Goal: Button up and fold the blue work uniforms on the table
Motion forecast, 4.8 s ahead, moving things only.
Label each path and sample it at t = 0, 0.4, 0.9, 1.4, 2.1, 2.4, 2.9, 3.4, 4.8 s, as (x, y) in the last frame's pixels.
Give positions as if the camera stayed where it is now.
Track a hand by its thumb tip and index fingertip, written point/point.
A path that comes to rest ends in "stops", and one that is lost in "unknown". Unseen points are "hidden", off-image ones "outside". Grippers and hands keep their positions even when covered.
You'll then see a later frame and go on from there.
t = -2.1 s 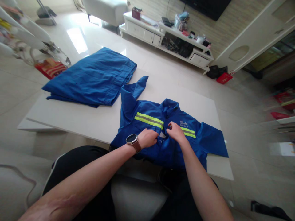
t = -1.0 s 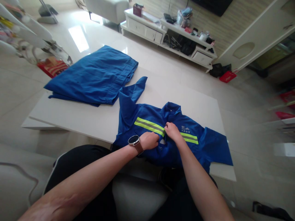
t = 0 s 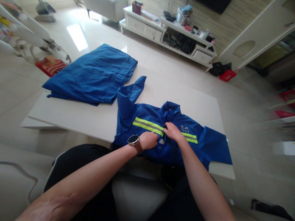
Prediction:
right hand: (165, 129)/(164, 128) (165, 128)/(164, 128) (165, 128)/(163, 127) (165, 128)/(163, 127) (165, 127)/(163, 127) (165, 127)/(165, 125) (166, 126)/(165, 124) (168, 125)/(165, 126) (157, 132)/(153, 130)

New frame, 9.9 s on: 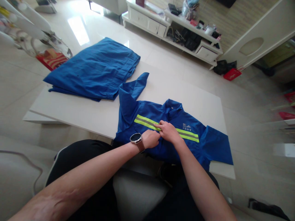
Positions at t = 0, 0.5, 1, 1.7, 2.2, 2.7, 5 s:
left hand: (157, 140)/(156, 141) (157, 140)/(156, 141) (158, 140)/(157, 141) (158, 140)/(157, 141) (158, 141)/(158, 142) (125, 97)/(123, 95) (80, 66)/(62, 55)
right hand: (160, 129)/(154, 125) (161, 129)/(154, 124) (165, 126)/(159, 116) (161, 124)/(159, 113) (164, 122)/(162, 113) (162, 126)/(158, 119) (161, 128)/(162, 117)

